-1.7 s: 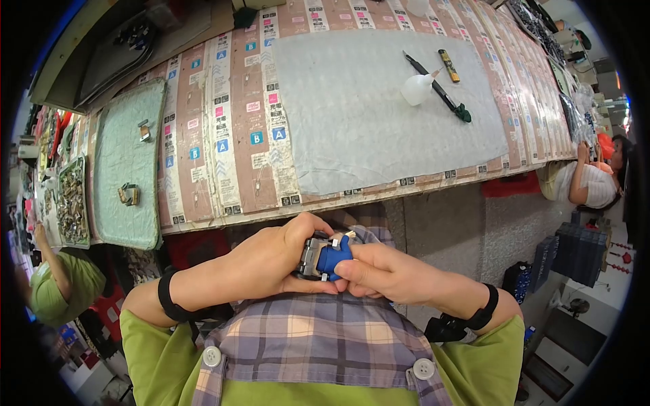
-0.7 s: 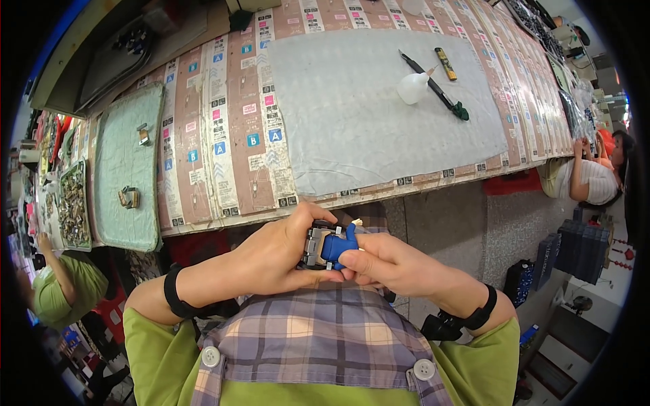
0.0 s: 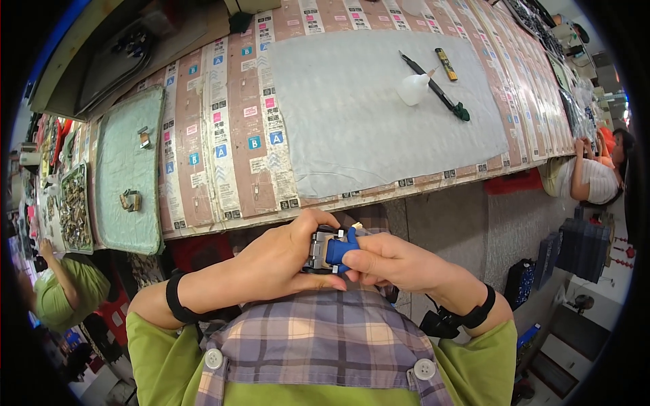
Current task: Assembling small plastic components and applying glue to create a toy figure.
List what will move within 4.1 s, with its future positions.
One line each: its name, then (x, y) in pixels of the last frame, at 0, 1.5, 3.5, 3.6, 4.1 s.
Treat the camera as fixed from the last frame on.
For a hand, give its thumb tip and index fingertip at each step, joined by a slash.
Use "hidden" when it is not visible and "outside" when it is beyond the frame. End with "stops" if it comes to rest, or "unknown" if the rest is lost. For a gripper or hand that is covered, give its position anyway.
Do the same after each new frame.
blue-suited toy figure in wheelchair: (332, 251) (323, 210) (336, 204) (333, 204) (319, 206)
left hand: (339, 288)/(329, 220) (311, 209)/(341, 195) (317, 175)/(354, 219) (319, 176)/(353, 213) (323, 238)/(326, 178)
right hand: (344, 254)/(354, 277) (366, 215)/(375, 199) (357, 169)/(347, 180) (355, 173)/(346, 180) (345, 217)/(347, 193)

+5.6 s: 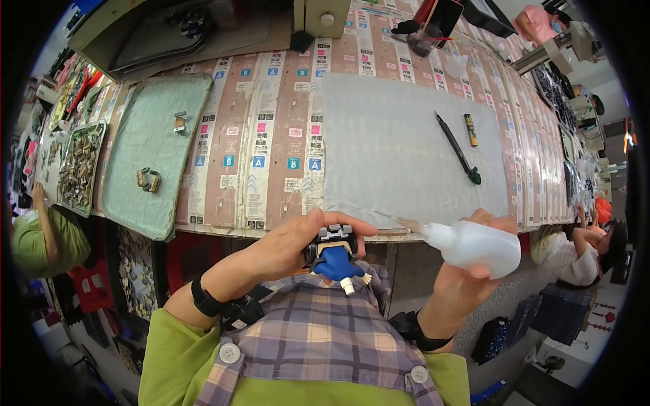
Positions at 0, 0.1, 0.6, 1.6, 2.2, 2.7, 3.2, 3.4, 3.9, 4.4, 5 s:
blue-suited toy figure in wheelchair: (334, 256) (334, 257) (334, 256) (332, 253) (332, 250) (326, 253) (319, 260) (317, 261) (315, 259) (296, 235) (203, 239)
white squeeze glue bottle: (475, 248) (464, 258) (431, 265) (432, 259) (448, 260) (440, 235) (422, 230) (417, 228) (414, 223) (438, 160) (413, 150)
left hand: (316, 207)/(370, 228) (317, 205)/(371, 232) (322, 201)/(366, 235) (319, 195)/(367, 233) (319, 193)/(366, 233) (330, 199)/(365, 251) (336, 216)/(356, 274) (338, 221)/(353, 279) (338, 221)/(353, 279) (297, 197)/(331, 241) (179, 215)/(223, 225)
right hand: (477, 278)/(483, 224) (466, 292)/(474, 234) (411, 291)/(444, 243) (425, 276)/(446, 237) (441, 280)/(454, 235) (458, 243)/(449, 221) (426, 231)/(427, 216) (421, 229)/(423, 216) (418, 221)/(417, 213) (435, 160)/(441, 143) (435, 112)/(463, 91)

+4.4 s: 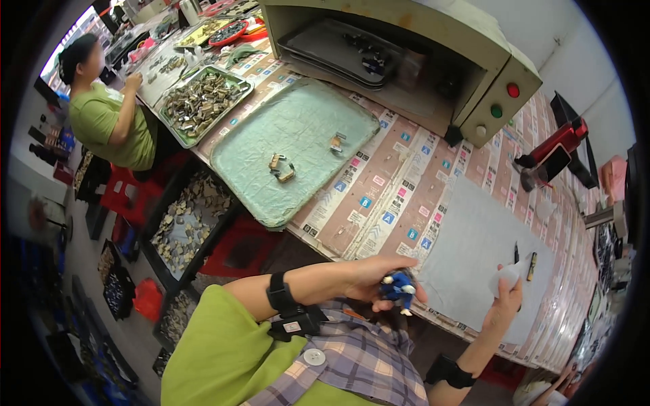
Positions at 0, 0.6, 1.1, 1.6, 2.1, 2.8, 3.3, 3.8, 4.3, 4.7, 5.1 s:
blue-suited toy figure in wheelchair: (397, 288) (313, 249) (215, 302) (196, 309) (189, 286) (205, 254) (339, 245) (407, 254) (411, 263) (403, 259) (399, 252)
white squeeze glue bottle: (505, 279) (491, 263) stops
small gray and tan plastic backrest: hidden hidden hidden hidden hidden (245, 245) (381, 253) (445, 272) (448, 274) (427, 267) (418, 262)
left hand: (416, 262)/(418, 305) (307, 219)/(340, 249) (197, 283)/(226, 286) (186, 300)/(199, 293) (175, 276)/(192, 270) (193, 225)/(225, 233) (329, 204)/(377, 233) (403, 214)/(432, 244) (406, 231)/(424, 246) (384, 276)/(403, 244) (381, 282)/(396, 241)
right hand: (504, 279)/(512, 267) (524, 246)/(546, 238) (209, 208)/(198, 196) (231, 213)/(230, 215) (190, 204)/(193, 201) (251, 235)/(250, 225) (387, 240)/(378, 233) (444, 283)/(446, 251) (440, 284)/(454, 264) (438, 274)/(441, 253) (428, 270)/(434, 260)

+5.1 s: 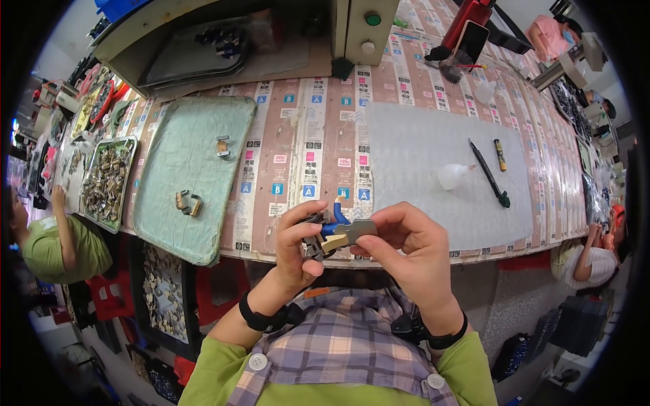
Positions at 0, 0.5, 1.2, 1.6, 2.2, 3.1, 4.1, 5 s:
blue-suited toy figure in wheelchair: (324, 233) (327, 230) (332, 249) (327, 254) (324, 253) (324, 262) (330, 261) (340, 274)
small gray and tan plastic backrest: (348, 235) (340, 236) (349, 241) (336, 241) (332, 239) (334, 251) (340, 251) (349, 264)
left hand: (319, 277)/(315, 222) (327, 274)/(321, 223) (320, 256)/(337, 218) (302, 235)/(338, 222) (304, 234)/(336, 223) (352, 286)/(345, 239) (360, 294)/(350, 240) (367, 293)/(349, 251)
right hand: (365, 239)/(367, 223) (355, 238)/(359, 223) (364, 259)/(349, 224) (366, 260)/(348, 230) (371, 256)/(348, 232) (374, 271)/(356, 248) (386, 273)/(368, 248) (387, 278)/(373, 256)

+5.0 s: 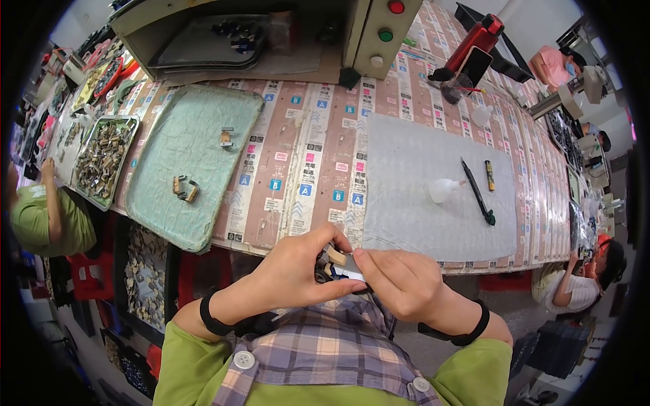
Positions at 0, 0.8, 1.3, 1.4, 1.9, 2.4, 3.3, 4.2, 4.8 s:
blue-suited toy figure in wheelchair: (332, 269) (333, 268) (337, 242) (344, 239) (361, 224) (363, 225) (367, 228) (363, 232) (364, 235)
small gray and tan plastic backrest: (341, 260) (341, 259) (349, 225) (354, 217) (357, 198) (359, 199) (357, 202) (368, 205) hidden
left hand: (357, 288)/(342, 248) (356, 291)/(348, 246) (322, 208)/(357, 226) (321, 200)/(366, 226) (332, 200)/(388, 229) (333, 205)/(389, 243) (343, 210)/(389, 240) (333, 205)/(381, 245) (341, 211)/(384, 250)
right hand: (376, 276)/(366, 253) (376, 277)/(365, 253) (373, 254)/(376, 234) (373, 240)/(377, 225) (394, 196)/(387, 195) (397, 195)/(388, 194) (399, 193)/(386, 196) (390, 231)/(389, 225) (388, 235)/(389, 227)

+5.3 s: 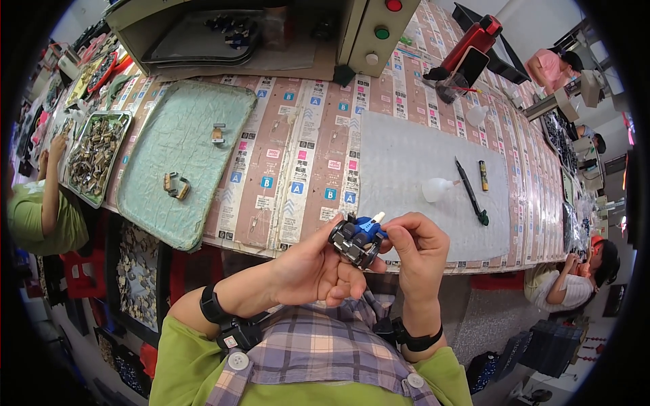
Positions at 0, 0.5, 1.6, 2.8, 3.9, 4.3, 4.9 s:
blue-suited toy figure in wheelchair: (357, 240) (353, 244) (345, 263) (325, 264) (323, 273) (320, 275) (320, 281)
left hand: (335, 214)/(385, 258) (326, 241)/(343, 218) (340, 285)/(342, 246) (324, 293)/(321, 263) (317, 301)/(303, 281) (316, 304)/(298, 281) (312, 308)/(295, 278)
right hand: (390, 229)/(386, 227) (385, 237)/(382, 236) (368, 237)/(359, 228) (337, 288)/(344, 265) (337, 300)/(350, 273) (333, 306)/(349, 271) (328, 311)/(348, 271)

